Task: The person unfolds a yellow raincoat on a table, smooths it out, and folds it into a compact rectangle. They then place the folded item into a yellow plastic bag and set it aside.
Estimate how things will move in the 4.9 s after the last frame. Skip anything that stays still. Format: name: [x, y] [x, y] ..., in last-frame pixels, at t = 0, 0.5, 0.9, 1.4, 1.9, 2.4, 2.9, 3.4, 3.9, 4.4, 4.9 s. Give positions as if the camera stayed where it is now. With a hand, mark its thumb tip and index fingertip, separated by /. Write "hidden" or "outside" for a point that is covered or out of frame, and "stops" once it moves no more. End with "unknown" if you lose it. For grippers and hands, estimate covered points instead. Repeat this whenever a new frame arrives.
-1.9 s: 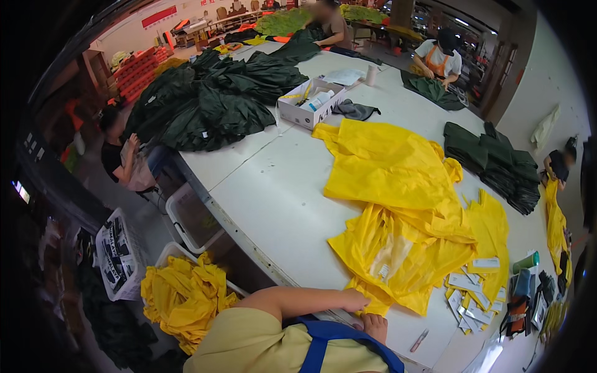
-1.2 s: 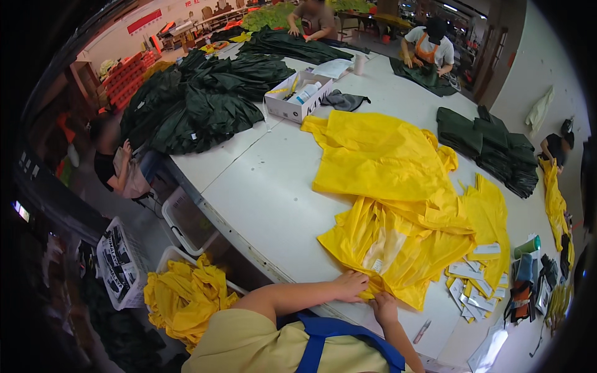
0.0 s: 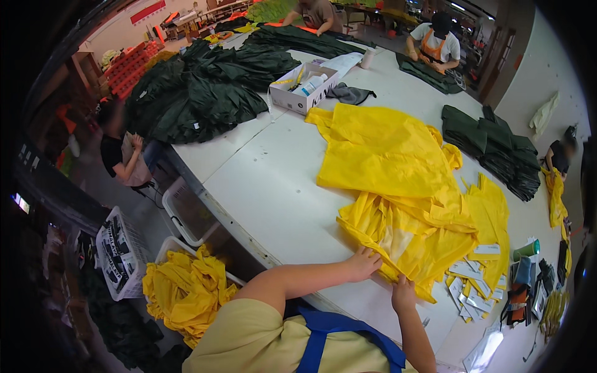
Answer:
yellow raincoat: [396, 198] [395, 195] [396, 198] [392, 192] [396, 196] [396, 198] [389, 195] [392, 200] [400, 238] stops
left hand: [374, 270]/[375, 265] [368, 267]/[367, 265] [367, 270]/[368, 267] [366, 269]/[364, 266] [371, 266]/[371, 265] [370, 263]/[371, 260] [360, 266]/[360, 265] [385, 295]/[388, 288] [380, 303]/[380, 297] [386, 303]/[385, 299] [357, 255]/[354, 256]
right hand: [393, 286]/[398, 280] [391, 292]/[398, 285] [507, 231]/[503, 229] [506, 272]/[503, 272] [501, 284]/[501, 284] [382, 283]/[386, 270] [389, 286]/[392, 282] [389, 292]/[392, 289] [389, 308]/[389, 304] [389, 307]/[391, 303] [399, 309]/[403, 309]

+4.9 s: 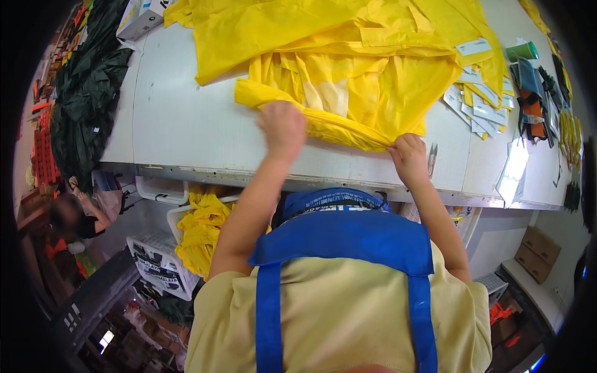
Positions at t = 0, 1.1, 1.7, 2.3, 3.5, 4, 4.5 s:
yellow raincoat: [336, 58] [316, 48] [303, 48] [300, 33] [343, 48] [352, 41] [339, 57]
left hand: [296, 111]/[293, 113] [242, 113]/[235, 104] [169, 82]/[192, 48] [320, 125]/[297, 71] [234, 106]/[227, 88] [288, 109]/[268, 89] [242, 107]/[256, 90]
right hand: [390, 150]/[396, 149] [357, 54]/[356, 49] [412, 30]/[409, 33] [322, 118]/[321, 67] unknown

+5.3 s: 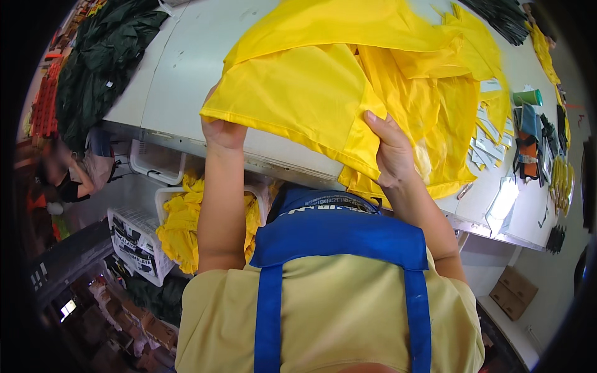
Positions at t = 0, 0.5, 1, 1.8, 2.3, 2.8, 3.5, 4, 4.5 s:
yellow raincoat: [359, 89] [374, 53] [378, 56] [369, 57] [343, 31] [354, 56] [369, 56] [372, 60] [393, 66]
left hand: [208, 92]/[227, 74] [140, 28]/[156, 13] unknown
right hand: [367, 116]/[350, 93] [345, 154]/[359, 114] [421, 152]/[415, 140] [482, 114]/[482, 113] [356, 97]/[355, 87] [468, 64]/[462, 57] [436, 129]/[426, 104] [439, 147]/[421, 120] [469, 190]/[478, 199]

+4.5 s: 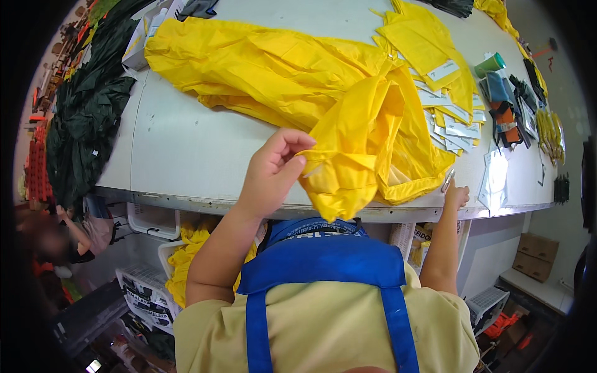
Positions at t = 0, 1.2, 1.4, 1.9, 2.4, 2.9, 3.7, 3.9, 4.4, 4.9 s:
yellow raincoat: [317, 93] [286, 118] [285, 123] [274, 120] [275, 119] [284, 114] [261, 108] [259, 122] [300, 144] [304, 118]
small metal thread snips: [448, 181] [360, 81] [343, 66] [303, 93] [339, 82] [348, 100] [362, 136] [388, 124] [432, 102] [397, 132]
left hand: [302, 160]/[312, 150] [217, 170]/[214, 157] [235, 136]/[226, 122] [272, 140]/[270, 136] [263, 153]/[262, 148] [253, 116]/[250, 96] [238, 76]/[232, 69] [168, 128]/[169, 120] [169, 143]/[155, 126] [294, 144]/[300, 140]
right hand: [453, 179]/[465, 185] [358, 84]/[363, 88] [344, 72]/[345, 70] [310, 90]/[302, 87] [331, 91]/[334, 83] [301, 122]/[294, 108] [356, 135]/[351, 118] [425, 77]/[422, 79] [430, 100]/[434, 101] [390, 133]/[392, 127]

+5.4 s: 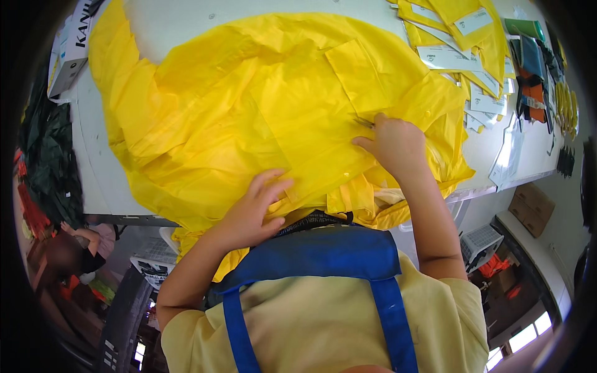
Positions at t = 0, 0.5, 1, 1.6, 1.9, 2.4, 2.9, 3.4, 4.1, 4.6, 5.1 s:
yellow raincoat: [280, 121] [303, 118] [325, 133] [333, 132] [329, 135] [332, 123] [342, 138] [318, 131] [264, 130] [243, 133] [215, 178]
small metal thread snips: [366, 122] [386, 125] [427, 157] [445, 158] [441, 143] [473, 136] [469, 157] [429, 127] [444, 125] [450, 154] hidden
left hand: [283, 215]/[294, 196] [354, 189]/[368, 179] [369, 98]/[378, 94] [402, 73]/[407, 70] [405, 90]/[418, 89] [405, 140]/[404, 130] [401, 127]/[396, 121] [366, 88]/[368, 66] [197, 207]/[165, 206] [206, 203]/[190, 205] unknown
right hand: [359, 139]/[380, 130] [373, 130]/[378, 120] [397, 156]/[405, 145] [411, 153]/[412, 145] [408, 135]/[415, 130] [429, 123]/[429, 137] [435, 147]/[441, 142] [402, 116]/[410, 106] [426, 112]/[426, 109] [436, 129]/[437, 129] [476, 99]/[472, 95]

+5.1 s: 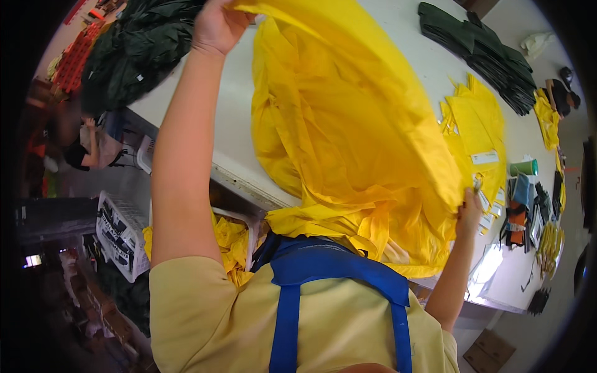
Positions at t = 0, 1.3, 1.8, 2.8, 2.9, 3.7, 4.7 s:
yellow raincoat: [350, 140] [337, 141] [341, 137] [346, 140] [348, 139] [346, 145] [353, 145]
small metal thread snips: hidden [377, 149] [368, 144] [446, 145] [444, 142] [437, 140] hidden
left hand: [227, 3]/outside [355, 134]/[361, 144] [361, 137]/[365, 148] [351, 158]/[354, 138] [350, 156]/[353, 137] [340, 127]/[331, 119] [307, 133]/[299, 124]
right hand: [469, 189]/[467, 189] [383, 169]/[389, 155] [377, 168]/[381, 155] [447, 143]/[457, 140] [448, 144]/[460, 140] [396, 228]/[399, 221] [466, 64]/[458, 64]

